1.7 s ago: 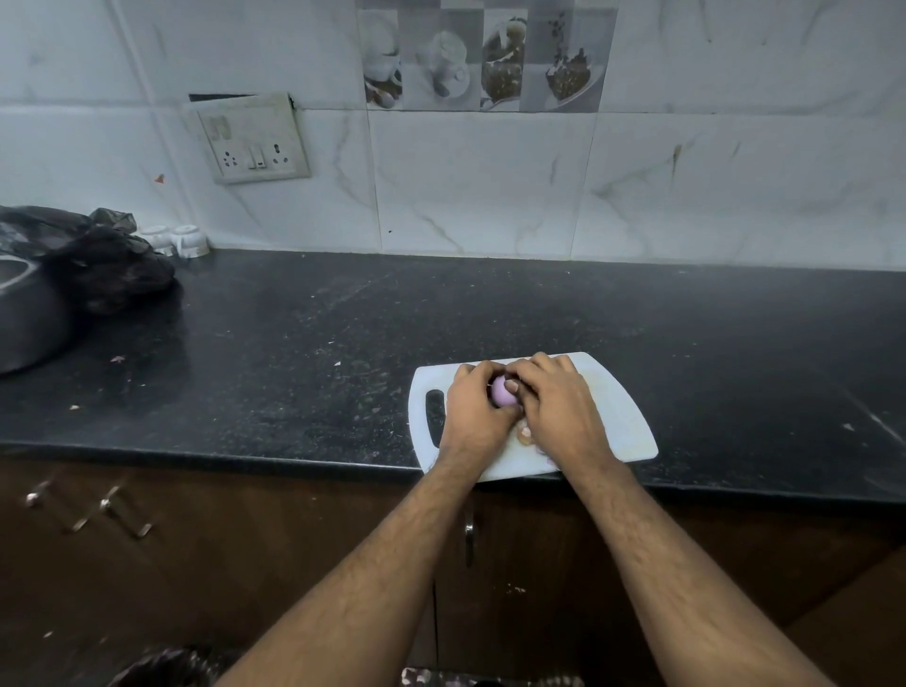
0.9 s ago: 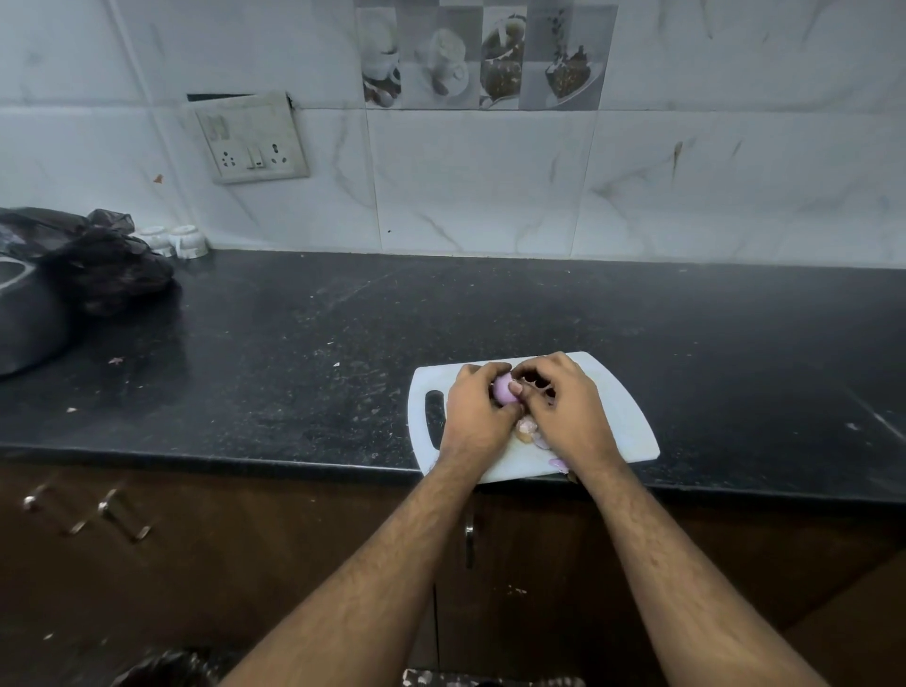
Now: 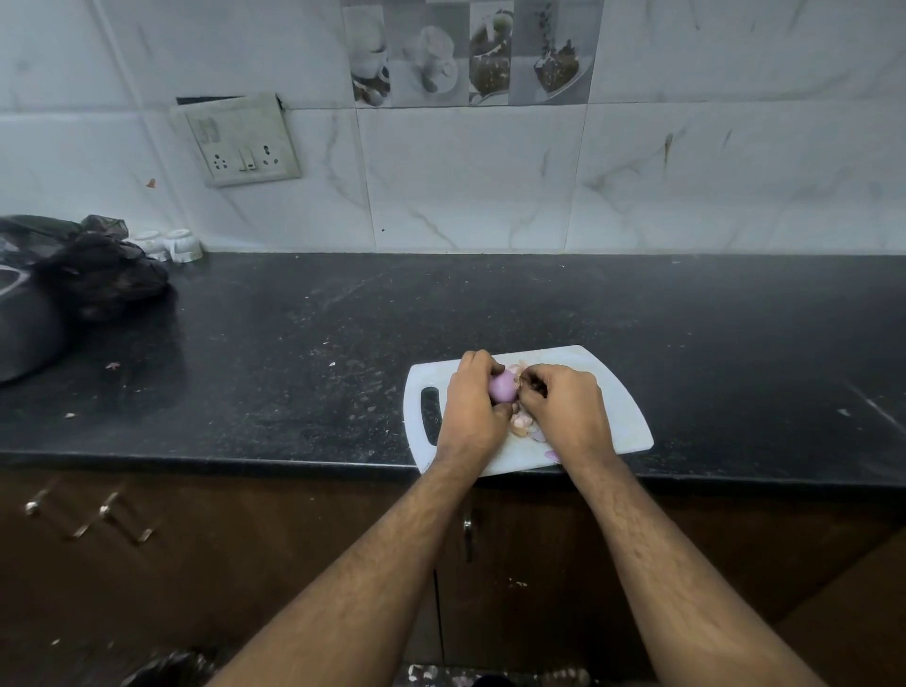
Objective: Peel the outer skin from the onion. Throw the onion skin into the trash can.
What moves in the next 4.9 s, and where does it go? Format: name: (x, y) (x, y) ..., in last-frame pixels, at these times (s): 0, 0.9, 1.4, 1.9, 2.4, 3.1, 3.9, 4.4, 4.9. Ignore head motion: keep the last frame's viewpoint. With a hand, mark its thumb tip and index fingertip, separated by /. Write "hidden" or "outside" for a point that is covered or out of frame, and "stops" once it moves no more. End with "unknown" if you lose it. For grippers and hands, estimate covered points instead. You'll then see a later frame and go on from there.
small purple onion: (503, 385) (504, 387) (506, 388) (499, 386) (501, 392) (509, 393) (475, 367) (481, 372) (466, 367)
left hand: (506, 400)/(499, 383) (518, 399)/(500, 385) (517, 403)/(501, 391) (510, 404)/(494, 375) (519, 417)/(506, 381) (524, 413)/(506, 390) (490, 356)/(475, 334) (505, 364)/(481, 347) (524, 367)/(503, 339)
right hand: (522, 379)/(517, 393) (521, 378)/(518, 374) (519, 377)/(520, 392) (538, 384)/(523, 373) (516, 380)/(517, 383) (532, 372)/(522, 380) (586, 355)/(569, 355) (551, 480)/(547, 453) (575, 388)/(568, 384)

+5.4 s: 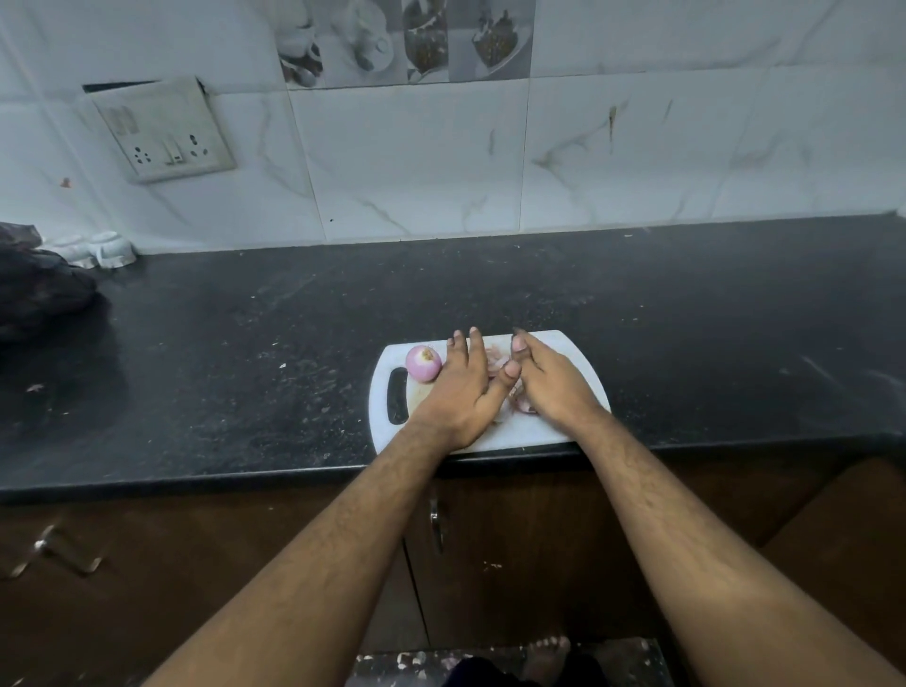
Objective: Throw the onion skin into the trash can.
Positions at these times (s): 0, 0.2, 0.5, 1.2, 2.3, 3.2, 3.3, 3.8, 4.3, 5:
onion skin pieces: (507, 382) (515, 392) (526, 389) (506, 395) (577, 376) hidden hidden hidden hidden hidden
left hand: (512, 366)/(473, 338) (488, 323)/(481, 343) (502, 326)/(531, 367) (457, 313)/(489, 324) (557, 403)/(528, 353) (513, 367)/(472, 346) (517, 368)/(475, 349) (528, 348)/(534, 354) (560, 409)/(532, 379) (548, 365)/(521, 376)
right hand: (516, 335)/(510, 332) (526, 332)/(511, 334) (545, 329)/(532, 323) (475, 394)/(471, 368) (578, 344)/(562, 341) (571, 341)/(553, 345) stops

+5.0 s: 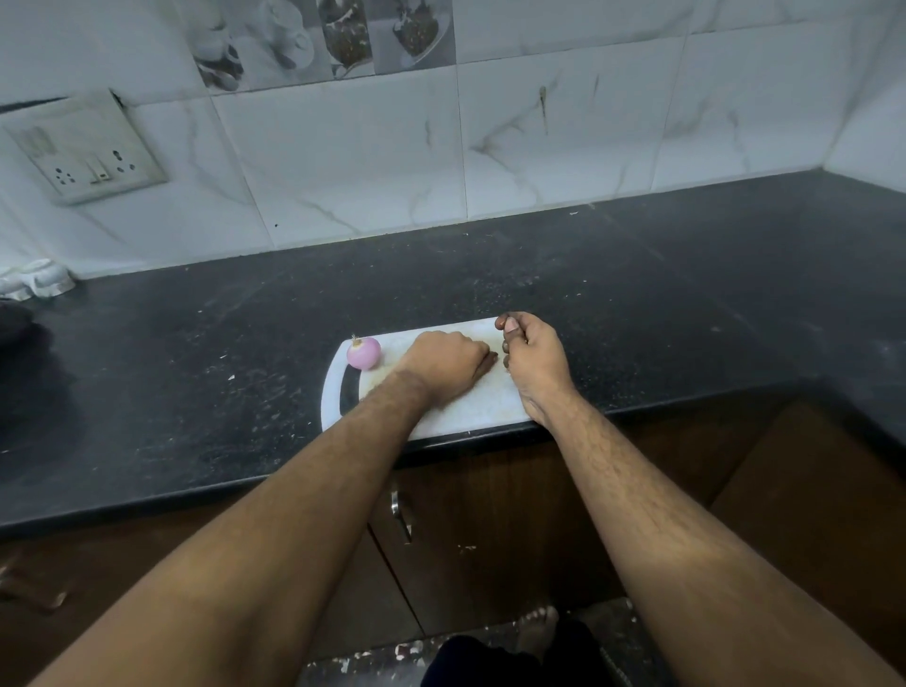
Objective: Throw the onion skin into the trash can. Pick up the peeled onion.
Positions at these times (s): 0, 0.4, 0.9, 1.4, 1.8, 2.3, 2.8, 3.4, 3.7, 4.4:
onion skin pieces: hidden hidden (461, 438) (408, 504) (322, 569) outside outside stops
left hand: (493, 348)/(470, 361) (430, 333)/(437, 362) (351, 459)/(374, 463) (241, 650)/outside outside outside outside outside outside (314, 338)/(386, 313)
right hand: (512, 323)/(494, 330) (515, 327)/(497, 329) (441, 447)/(433, 439) (359, 578)/(343, 628) (228, 629)/(197, 668) outside outside outside (102, 591)/(93, 618) (468, 335)/(445, 343)

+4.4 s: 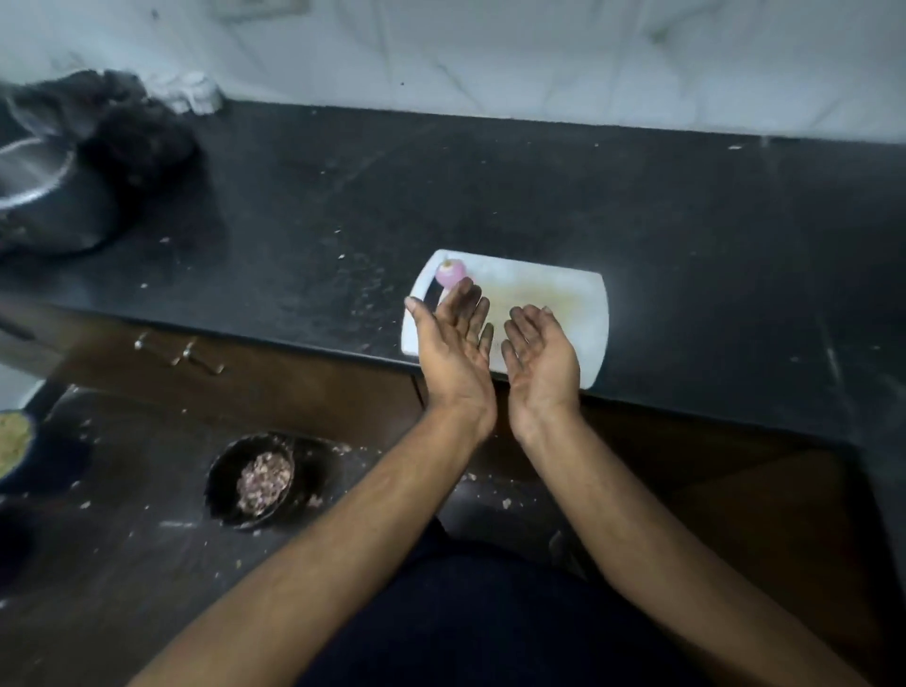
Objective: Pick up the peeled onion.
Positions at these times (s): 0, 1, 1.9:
small purple onion: (450, 273) (450, 273) (512, 302)
left hand: (410, 298)/(473, 279) (409, 244)/(444, 254) (486, 257)/(513, 284)
right hand: (536, 314)/(516, 307) (491, 270)/(485, 264) (496, 310)/(526, 272)

